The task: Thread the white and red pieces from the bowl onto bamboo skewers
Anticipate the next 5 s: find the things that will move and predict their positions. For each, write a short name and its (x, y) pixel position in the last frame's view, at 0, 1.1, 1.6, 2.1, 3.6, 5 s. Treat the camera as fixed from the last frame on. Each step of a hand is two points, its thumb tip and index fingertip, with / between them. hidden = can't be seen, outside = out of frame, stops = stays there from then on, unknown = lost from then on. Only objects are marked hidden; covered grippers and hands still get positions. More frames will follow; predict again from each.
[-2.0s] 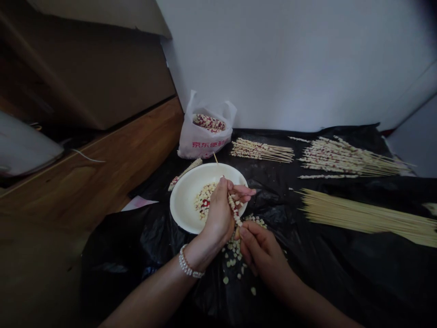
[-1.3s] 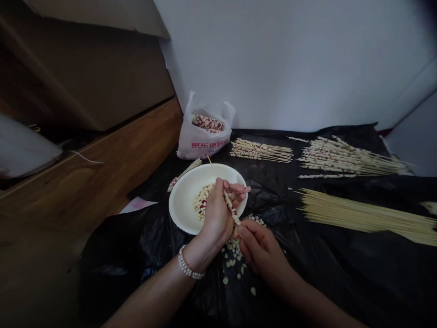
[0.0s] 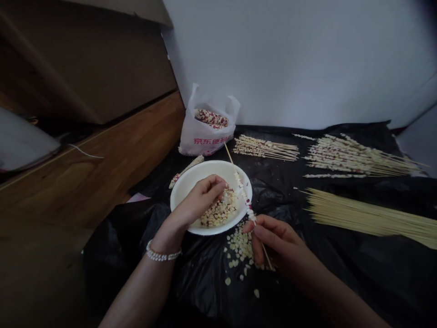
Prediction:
bamboo skewer with threaded kernels: (248, 204) (222, 232) (222, 231) (223, 231) stops
handful of white and red kernels: (215, 194) (198, 191) stops
left hand: (226, 184)/(227, 190) (202, 174)/(200, 162) (205, 181)/(205, 164) (199, 181)/(200, 166) (203, 177)/(202, 167) (202, 172)/(205, 165)
right hand: (251, 224)/(243, 232) (227, 278)/(226, 285) (227, 274)/(225, 281) (228, 274)/(226, 280) (227, 268)/(225, 278) (229, 252)/(221, 260)

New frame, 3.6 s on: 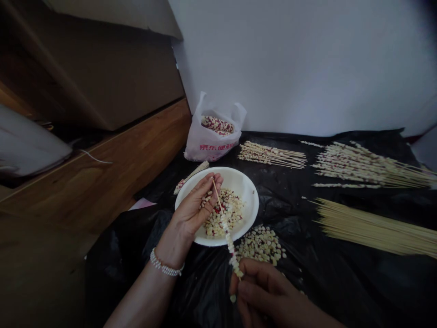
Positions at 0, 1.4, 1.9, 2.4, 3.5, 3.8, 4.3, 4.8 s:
bamboo skewer with threaded kernels: (230, 243) (233, 241) (239, 233) (242, 225) (233, 242) (235, 242) (233, 244) (231, 246)
handful of white and red kernels: (206, 199) (206, 197) (214, 202) (221, 209) (207, 198) (208, 197) (204, 199) (205, 199)
left hand: (209, 184)/(208, 173) (209, 179)/(212, 171) (222, 184)/(224, 176) (231, 196)/(235, 189) (212, 186)/(213, 172) (212, 185)/(217, 174) (206, 182)/(207, 173) (208, 187)/(205, 173)
right hand: (235, 285)/(231, 295) (237, 266)/(227, 274) (241, 255)/(231, 258) (245, 250)/(236, 255) (238, 268)/(227, 275) (238, 266)/(228, 275) (237, 271)/(226, 277) (236, 275)/(227, 283)

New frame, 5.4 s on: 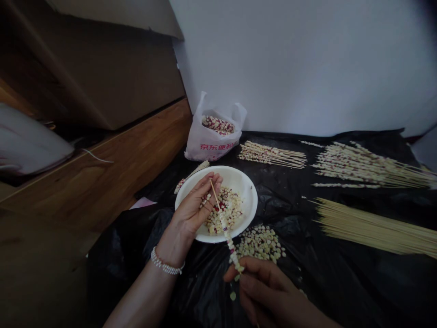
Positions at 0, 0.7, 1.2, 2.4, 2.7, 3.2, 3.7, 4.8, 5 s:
bamboo skewer with threaded kernels: (231, 244) (231, 245) (231, 246) (231, 244) (232, 244) (237, 235) (240, 230) (230, 244) (230, 244)
handful of white and red kernels: (206, 200) (205, 199) (206, 199) (205, 196) (206, 197) (213, 204) (219, 209) (204, 197) (204, 198)
left hand: (209, 186)/(206, 173) (207, 184)/(209, 175) (210, 184)/(209, 172) (207, 178)/(209, 171) (209, 179)/(211, 171) (218, 190)/(218, 178) (221, 194)/(222, 182) (206, 184)/(208, 173) (210, 184)/(209, 172)
right hand: (237, 275)/(227, 284) (236, 276)/(226, 284) (235, 278)/(226, 287) (236, 270)/(227, 280) (237, 267)/(227, 276) (239, 259)/(231, 265) (241, 253)/(231, 258) (236, 272)/(226, 278) (237, 274)/(225, 282)

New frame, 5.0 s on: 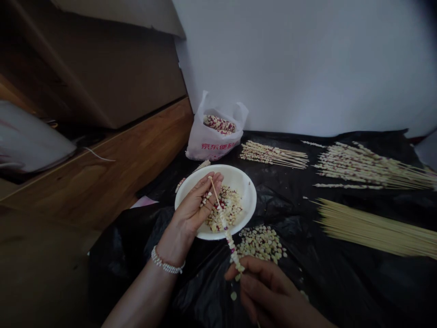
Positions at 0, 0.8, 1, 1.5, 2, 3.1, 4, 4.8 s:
bamboo skewer with threaded kernels: (231, 243) (232, 246) (233, 246) (233, 243) (233, 242) (240, 233) (230, 245) (231, 246)
left hand: (211, 184)/(210, 172) (212, 183)/(213, 172) (213, 183)/(214, 172) (204, 173)/(213, 169) (212, 177)/(214, 171) (222, 195)/(223, 173) (210, 186)/(212, 173) (209, 183)/(208, 171)
right hand: (238, 274)/(226, 282) (238, 278)/(225, 288) (239, 280)/(226, 290) (237, 270)/(228, 279) (236, 268)/(229, 276) (241, 257)/(233, 263) (235, 275)/(225, 282) (237, 277)/(226, 286)

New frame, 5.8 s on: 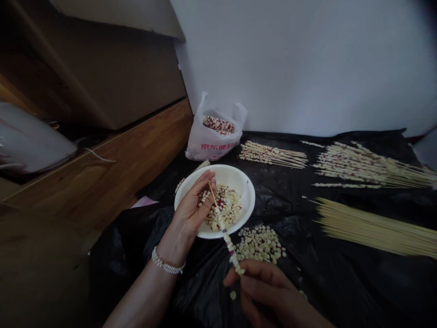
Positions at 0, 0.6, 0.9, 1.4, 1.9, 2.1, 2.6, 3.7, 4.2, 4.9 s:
bamboo skewer with threaded kernels: (229, 245) (231, 243) (231, 242) (238, 234) (240, 233) (242, 229) (236, 237) (230, 243) stops
handful of white and red kernels: (204, 197) (208, 198) (208, 199) (214, 202) (217, 207) (214, 201) (206, 198) (205, 200) (205, 201) (208, 198)
left hand: (211, 187)/(208, 171) (214, 181)/(217, 173) (211, 179)/(216, 173) (224, 184)/(228, 181) (229, 190)/(235, 189) (223, 194)/(227, 178) (208, 189)/(212, 177) (213, 182)/(212, 170) (214, 183)/(213, 172) (212, 181)/(215, 172)
right hand: (237, 277)/(226, 288) (234, 271)/(226, 279) (233, 270)/(226, 278) (240, 261)/(231, 267) (242, 259)/(232, 265) (243, 255)/(234, 262) (238, 264)/(229, 271) (235, 275)/(225, 284) (242, 276)/(230, 287) (240, 276)/(228, 282)

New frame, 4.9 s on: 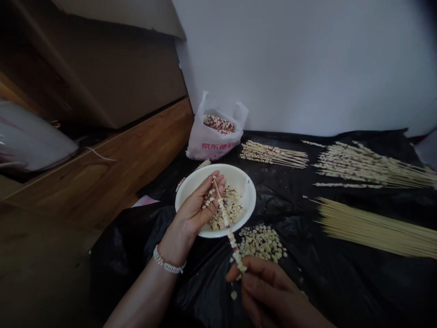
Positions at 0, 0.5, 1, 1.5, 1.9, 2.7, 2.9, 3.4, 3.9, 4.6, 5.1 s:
bamboo skewer with threaded kernels: (232, 241) (232, 242) (234, 242) (232, 240) (233, 239) (241, 225) (244, 227) (236, 232) (240, 232) (240, 233) (235, 236)
handful of white and red kernels: (209, 197) (207, 196) (207, 197) (208, 198) (209, 198) (218, 203) (211, 199) (208, 199) (203, 197) (197, 197) (205, 198)
right hand: (241, 275)/(228, 281) (239, 277)/(228, 285) (243, 273)/(231, 284) (240, 268)/(229, 278) (240, 267)/(230, 276) (244, 251)/(235, 255) (245, 251)/(236, 255) (240, 261)/(231, 267) (242, 259)/(234, 268) (243, 257)/(232, 265) (238, 266)/(233, 275)

